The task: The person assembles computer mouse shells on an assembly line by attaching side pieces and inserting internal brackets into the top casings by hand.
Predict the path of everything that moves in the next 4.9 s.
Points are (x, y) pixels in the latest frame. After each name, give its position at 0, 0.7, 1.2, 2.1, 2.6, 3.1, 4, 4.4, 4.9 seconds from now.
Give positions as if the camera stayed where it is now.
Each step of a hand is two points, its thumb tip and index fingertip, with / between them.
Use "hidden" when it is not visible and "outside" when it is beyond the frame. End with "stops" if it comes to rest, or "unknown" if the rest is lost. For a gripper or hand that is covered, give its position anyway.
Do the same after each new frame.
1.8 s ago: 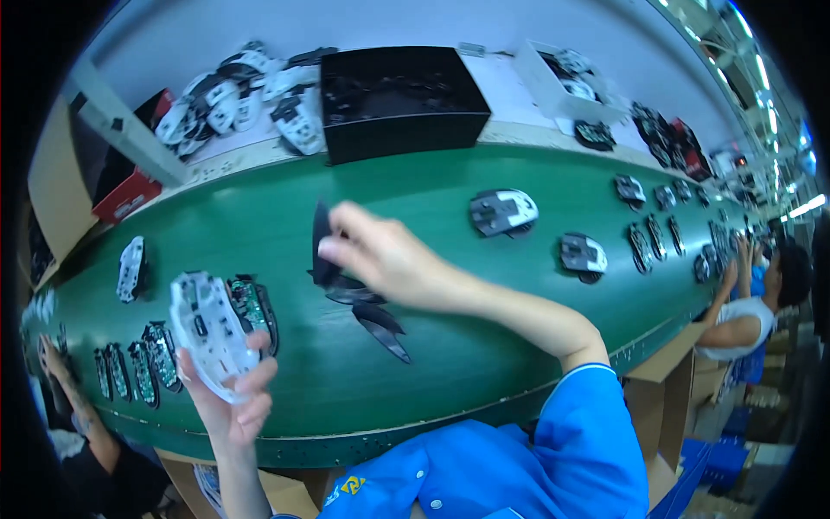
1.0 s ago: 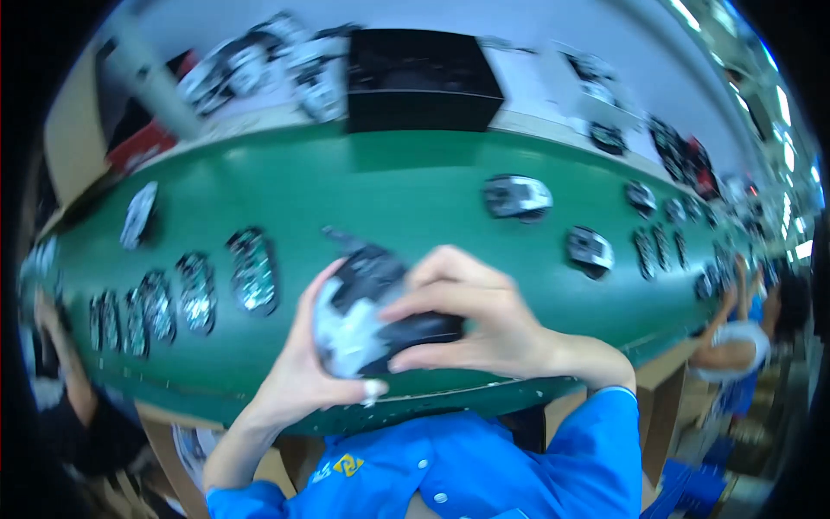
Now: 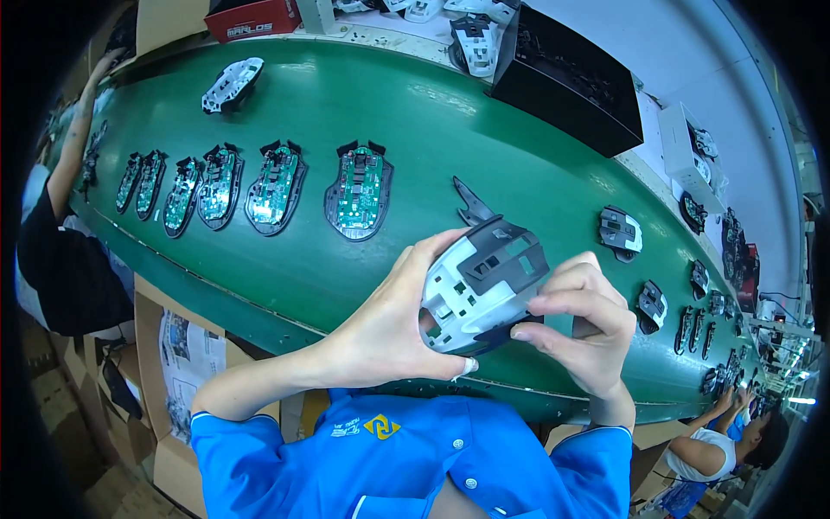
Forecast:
white and black mouse top shell: (482, 285) (485, 292) (478, 304) (479, 292) (420, 240) (371, 185) (441, 295) (438, 283) (422, 269)
black curved side piece: (499, 336) (497, 342) (512, 337) (505, 329) (414, 277) (354, 182) (421, 258) (416, 245) (390, 229)
small black bracket: hidden hidden hidden hidden hidden hidden (444, 285) (438, 268) (464, 286)
left hand: (466, 364)/(460, 234) (465, 362)/(463, 238) (451, 371)/(455, 251) (450, 361)/(462, 247) (413, 254)/(413, 224) (327, 150)/(406, 185) (423, 289)/(445, 244) (404, 301)/(435, 225) (372, 289)/(414, 208)
right hand: (513, 337)/(528, 305) (520, 346)/(523, 319) (523, 340)/(536, 284) (521, 343)/(489, 213) (549, 178)/(532, 137) (569, 76)/(566, 72) (475, 321)/(469, 301) (465, 304)/(460, 285) (492, 274)/(499, 265)

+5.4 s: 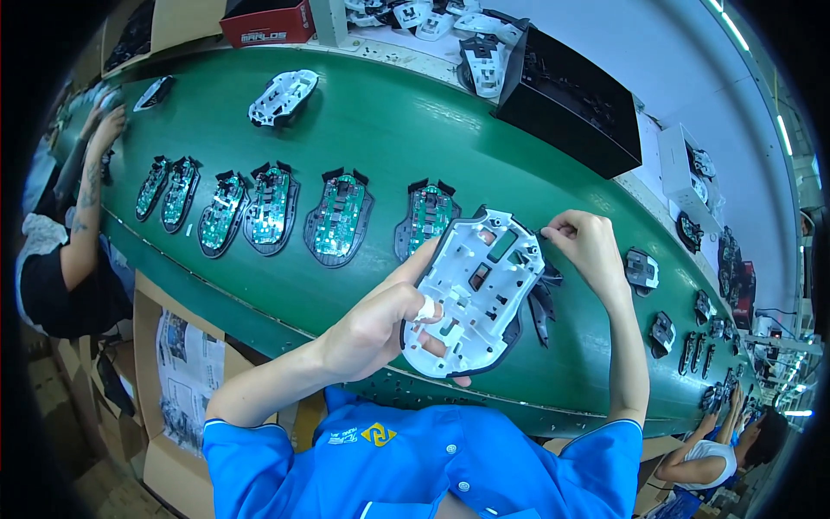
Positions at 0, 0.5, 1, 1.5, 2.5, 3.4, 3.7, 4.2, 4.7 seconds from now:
white and black mouse top shell: (472, 295) (465, 307) (461, 310) (453, 299) (427, 253) (430, 244) (387, 228) (397, 300) (410, 307)
black curved side piece: (437, 253) (446, 270) (445, 274) (432, 259) (388, 215) (449, 281) (384, 233) (406, 261) (430, 313)
small black bracket: (541, 235) (534, 218) stops
tiny white plastic strip: hidden hidden hidden (447, 298) (533, 288) hidden hidden hidden hidden
left hand: (430, 316)/(467, 238) (437, 333)/(468, 244) (438, 334)/(471, 246) (424, 306)/(467, 239) (363, 279)/(419, 190) (418, 319)/(399, 176) (381, 300)/(402, 197) (360, 295)/(441, 295) (395, 311)/(418, 262)
right hand: (551, 233)/(556, 231) (497, 327)/(487, 299) (485, 324)/(484, 305) (478, 315)/(478, 286) (526, 302)/(539, 273) (471, 288)/(445, 286) (472, 299)/(458, 297) (454, 280)/(453, 204) (403, 342)/(411, 262)

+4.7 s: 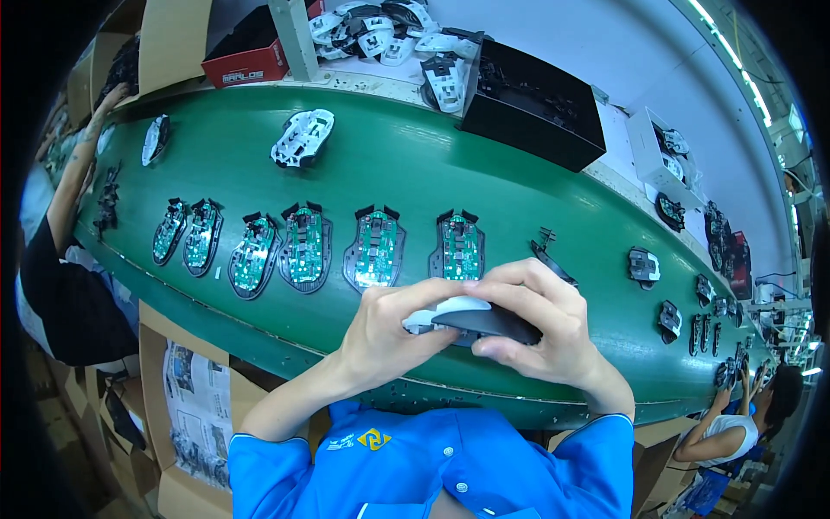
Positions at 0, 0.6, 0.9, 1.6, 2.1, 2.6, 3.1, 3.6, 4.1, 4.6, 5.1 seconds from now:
white and black mouse top shell: (469, 320) (442, 306) (410, 296) (393, 258) (412, 245) (320, 146) (316, 153) (288, 150) (295, 171) (215, 159) (168, 153)
black curved side piece: (486, 323) (485, 334) (472, 347) (458, 342) (485, 345) (472, 300) (453, 297) (434, 293) (460, 300) (444, 291) (439, 328)
left hand: (451, 326)/(469, 284) (444, 327)/(468, 282) (431, 316)/(454, 281) (419, 321)/(423, 288) (461, 343)/(459, 281) (448, 332)/(424, 261) (445, 313)/(412, 257) (395, 252)/(412, 232) (384, 353)/(377, 331) (367, 356)/(360, 359) (348, 367)/(335, 347)
right hand: (470, 349)/(473, 286) (479, 359)/(472, 292) (485, 356)/(483, 294) (481, 328)/(471, 269) (482, 296)/(465, 256) (472, 314)/(464, 249) (458, 278)/(446, 247) (463, 271)/(445, 221) (443, 321)/(442, 257) (446, 318)/(444, 295) (430, 310)/(430, 277)

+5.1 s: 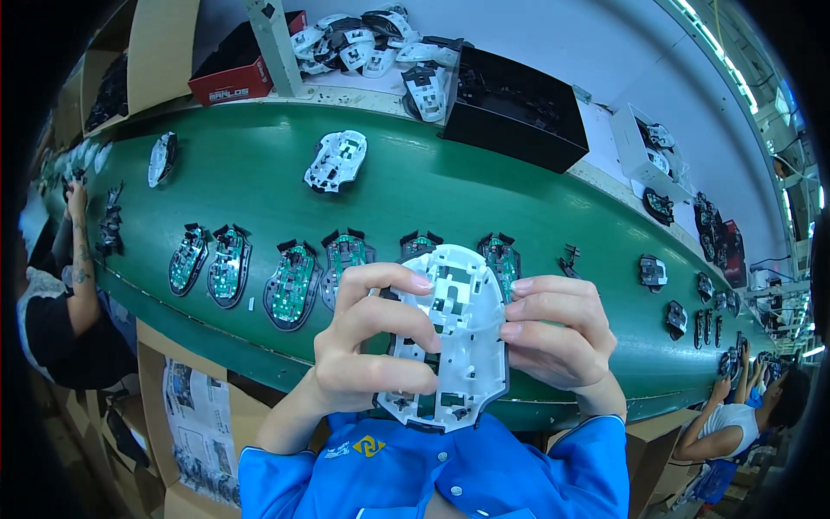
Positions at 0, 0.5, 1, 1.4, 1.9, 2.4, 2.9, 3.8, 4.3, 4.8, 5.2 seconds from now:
white and black mouse top shell: (445, 337) (430, 325) (399, 313) (404, 307) (413, 307) (414, 290) (667, 144) (652, 132) stops
black curved side piece: (506, 357) (487, 344) (477, 315) (481, 312) (478, 289) (469, 273) hidden hidden hidden hidden hidden
white and black mouse top shell: (336, 161) (336, 161) (336, 161) (336, 161) (336, 161) (336, 161) (336, 161) (336, 161) (361, 183) (320, 195) (360, 204)
left hand: (429, 393)/(428, 382) (434, 368)/(416, 337) (407, 369)/(413, 397) (411, 354)/(432, 388) (417, 353)/(438, 377) (421, 345)/(435, 369) (313, 305)/(300, 269) (299, 171)/(287, 134) (351, 198)/(335, 183) (327, 217)/(336, 201) (349, 240)/(367, 203)
right hand: (489, 339)/(503, 322) (488, 333)/(499, 320) (480, 375)/(480, 264) (457, 392)/(446, 303) (479, 360)/(457, 331) (489, 328)/(451, 298) (681, 155)/(677, 159) (583, 292)/(575, 280) (565, 141)/(561, 132) (464, 101)/(476, 90) (513, 80)/(509, 77)

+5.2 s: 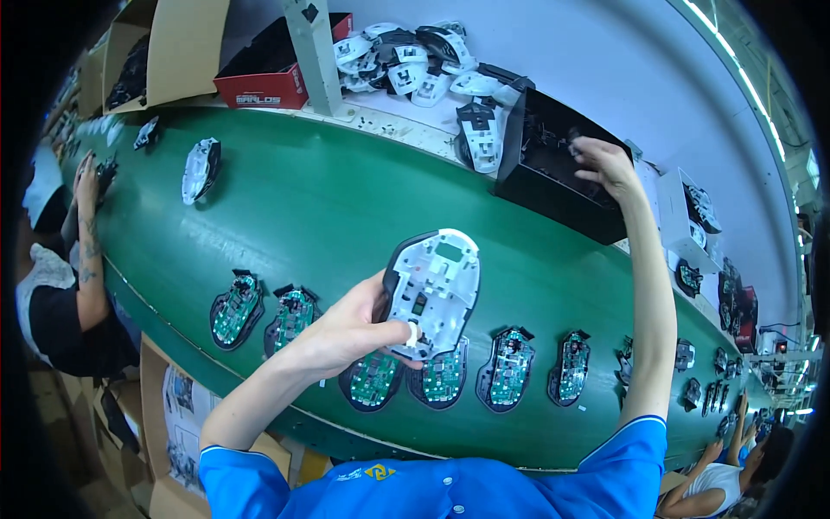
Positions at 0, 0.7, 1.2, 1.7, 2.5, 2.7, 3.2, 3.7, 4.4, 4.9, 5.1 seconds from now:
white and black mouse top shell: (431, 293) (391, 313) (388, 288) (429, 379) (451, 441) (458, 439) (454, 438) (459, 429) (482, 421) (497, 432) (509, 427)
small black bracket: (575, 147) (532, 321) (527, 296) (489, 397) (455, 437) (463, 430) (463, 427) (463, 425) (483, 407) (493, 420) (506, 416)
left hand: (417, 333)/(430, 281) (354, 282)/(392, 270) (385, 297)/(378, 249) (396, 361)/(403, 331) (427, 437)/(450, 384) (438, 461)/(459, 381) (457, 437)/(474, 399) (450, 419)/(459, 385) (457, 427)/(465, 377) (460, 432)/(478, 395) (473, 429)/(495, 390)
right hand: (580, 142)/(574, 136) (543, 319)/(527, 306) (533, 300)/(507, 277) (503, 414)/(486, 390) (503, 454)/(484, 444) (508, 457)/(491, 441) (494, 448)/(475, 428) (478, 423)/(498, 379) (475, 411)/(546, 362) (478, 423)/(542, 378) (485, 424)/(546, 379)

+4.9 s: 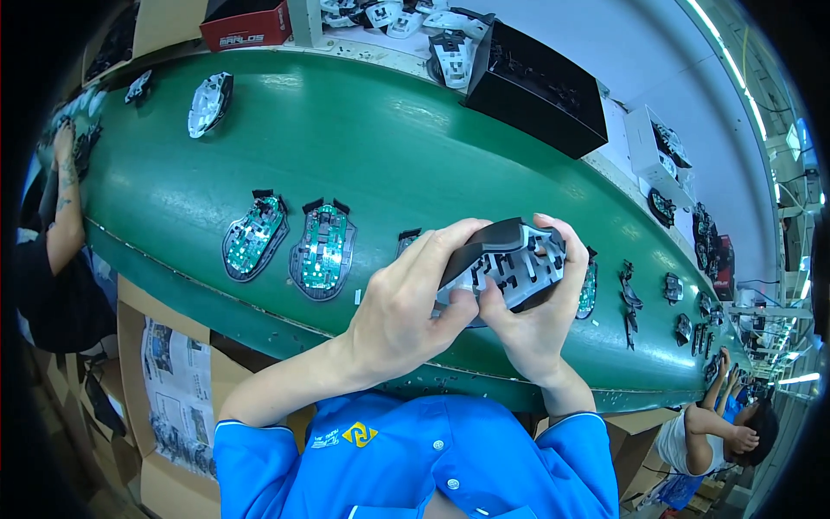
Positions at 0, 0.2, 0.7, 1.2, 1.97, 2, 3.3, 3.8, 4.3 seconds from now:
small black bracket: (628, 269) (628, 269) (628, 269) (628, 269) (628, 269) (628, 269) hidden (468, 138) (540, 149)
white and black mouse top shell: (502, 269) (514, 271) (629, 194) (606, 225) stops
white and black mouse top shell: (450, 60) (450, 60) (450, 60) (450, 60) (450, 60) (450, 60) (450, 60) (473, 97) (421, 91)
bunch of black side pieces: (632, 311) (632, 311) (632, 311) (632, 311) (632, 311) (632, 311) (461, 210) (432, 213) (454, 213)
left hand: (461, 283)/(478, 219) (474, 286)/(494, 226) (425, 228)/(406, 170) (346, 226)/(348, 192) (398, 214)/(399, 179) (400, 214)/(403, 179) (447, 89)/(430, 62) (493, 80)/(446, 53) (406, 49)/(449, 63)
right hand: (478, 286)/(538, 217) (485, 289)/(542, 229) (632, 209)/(641, 185) (617, 337)/(623, 324) (587, 407)/(588, 398) (602, 387)/(605, 378) (481, 223)/(492, 205) (452, 214)/(447, 190) (545, 173)/(531, 169)

